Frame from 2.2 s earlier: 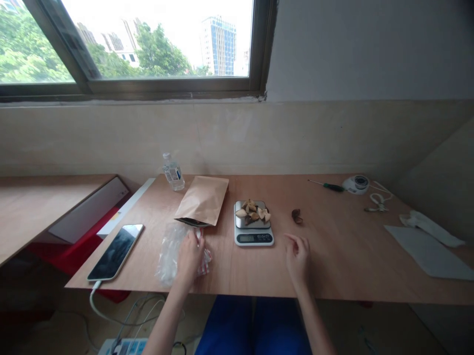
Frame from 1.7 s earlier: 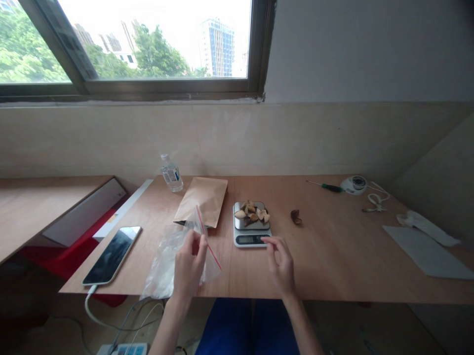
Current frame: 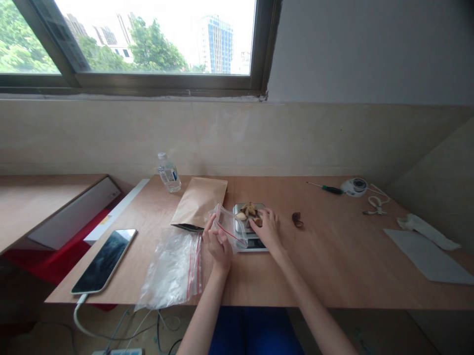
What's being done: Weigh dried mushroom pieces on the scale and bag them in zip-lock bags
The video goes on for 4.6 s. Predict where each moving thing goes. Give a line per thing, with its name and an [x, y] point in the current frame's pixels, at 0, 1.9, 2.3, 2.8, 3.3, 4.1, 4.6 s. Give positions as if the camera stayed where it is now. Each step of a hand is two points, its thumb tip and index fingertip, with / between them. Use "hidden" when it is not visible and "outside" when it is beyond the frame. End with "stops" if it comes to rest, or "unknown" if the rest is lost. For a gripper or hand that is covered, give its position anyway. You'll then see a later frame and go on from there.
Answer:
clear zip-lock bag with red seal: [230, 228] hidden [231, 231] [225, 230] [233, 230] [254, 252] [255, 254]
bunch of pale dried mushroom pieces: [249, 213] hidden [231, 234] [225, 226] [232, 228] [255, 257] [256, 258]
right hand: [251, 219]/[257, 211] [252, 213]/[247, 208] [255, 209]/[251, 204] [225, 218]/[225, 209] [236, 245]/[249, 222] [271, 239]/[260, 236] [277, 239]/[274, 241]

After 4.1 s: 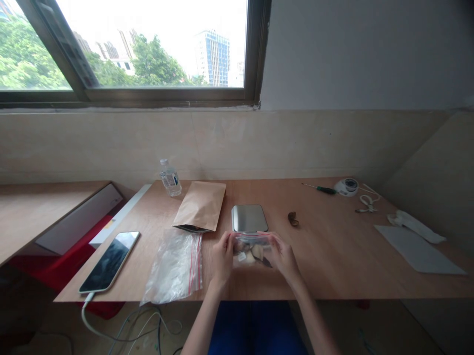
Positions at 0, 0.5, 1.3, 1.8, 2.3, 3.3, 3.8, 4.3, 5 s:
right hand: [268, 237]/[258, 235] [274, 237]/[272, 239] [280, 237]/[275, 236] [281, 238]/[279, 239] [281, 237]/[276, 239] [269, 239]/[266, 229] [244, 236]/[245, 241] stops

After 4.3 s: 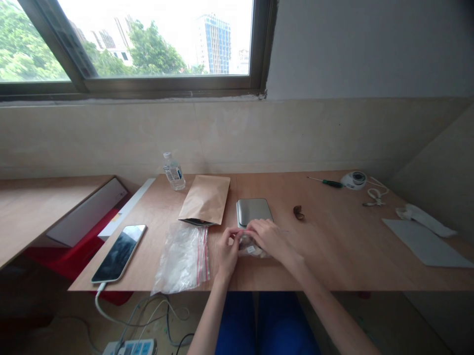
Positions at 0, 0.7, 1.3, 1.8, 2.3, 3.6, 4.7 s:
clear zip-lock bag with red seal: [255, 246] [256, 247] [255, 248] [254, 247] [258, 251] [307, 241] [303, 220]
bunch of pale dried mushroom pieces: [255, 248] [256, 250] [255, 250] [254, 250] [258, 255] [308, 244] [307, 222]
dark curled dried mushroom piece: [298, 212] [298, 212] [298, 212] [298, 212] [298, 212] [298, 212] [292, 202]
left hand: [241, 232]/[242, 233] [243, 234]/[245, 234] [242, 234]/[242, 234] [238, 233]/[239, 234] [233, 231]/[236, 244] [241, 232]/[247, 241] [239, 231]/[245, 240]
right hand: [248, 230]/[250, 235] [251, 231]/[253, 235] [256, 232]/[258, 236] [262, 231]/[264, 237] [278, 235]/[273, 241] [327, 225]/[322, 227] [290, 205]/[288, 199]

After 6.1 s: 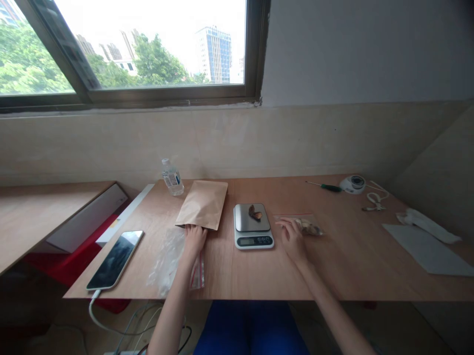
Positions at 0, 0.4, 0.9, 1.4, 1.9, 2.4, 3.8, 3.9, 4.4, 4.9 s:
handful of tan dried mushroom pieces: hidden hidden hidden hidden [209, 219] [233, 220] [249, 220] stops
left hand: [203, 230]/[202, 227] [202, 227]/[201, 225] [207, 223]/[204, 221] [209, 226]/[209, 225] [207, 222]/[210, 215] [231, 224]/[233, 218] [194, 222]/[200, 216] [195, 218]/[200, 215] [199, 208]/[201, 206] [199, 215]/[201, 211]
right hand: [285, 229]/[276, 224] [286, 229]/[277, 224] [273, 238]/[263, 231] [214, 226]/[211, 216] [217, 212]/[213, 214] [236, 224]/[233, 220] [196, 271]/[194, 251] [186, 275]/[186, 256] [196, 243]/[189, 240] [203, 220]/[204, 213]

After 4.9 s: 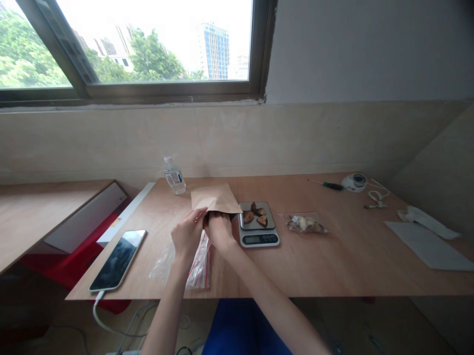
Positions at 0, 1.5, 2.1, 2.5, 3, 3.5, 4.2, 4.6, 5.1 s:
handful of dark dried mushroom pieces: hidden hidden hidden hidden hidden [257, 216] [264, 207] stops
left hand: [204, 213]/[205, 209] [200, 215]/[200, 210] [207, 217]/[208, 212] [207, 220]/[208, 215] [208, 222]/[210, 217] [207, 221]/[208, 216] [209, 222]/[210, 217] stops
right hand: [207, 218]/[208, 211] [259, 226]/[255, 220] [221, 234]/[210, 227] [219, 224]/[213, 220] [225, 230]/[216, 222] [252, 219]/[253, 206] [274, 201]/[269, 199] [223, 242]/[211, 230] [224, 228]/[219, 227]

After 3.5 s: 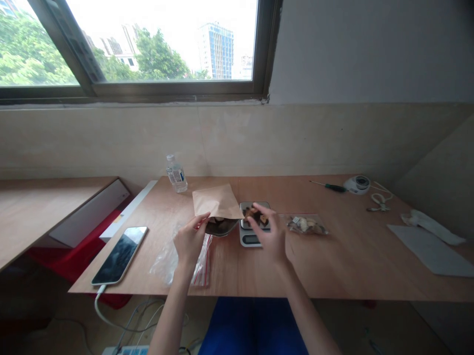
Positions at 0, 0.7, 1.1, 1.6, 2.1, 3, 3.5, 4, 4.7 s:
handful of dark dried mushroom pieces: [257, 216] [264, 207] stops
pale dried mushroom slice: hidden hidden hidden hidden hidden [217, 235] [270, 222] [265, 218] hidden
brown dried mushroom cap: hidden hidden hidden hidden hidden hidden hidden [249, 215] [250, 197]
right hand: [253, 218]/[254, 206] [275, 201]/[270, 199] [223, 240]/[212, 228] [225, 227]/[219, 226] [222, 225]/[219, 223] [219, 240]/[214, 229] [270, 218]/[270, 217] [259, 217]/[259, 216] [250, 202]/[251, 204]

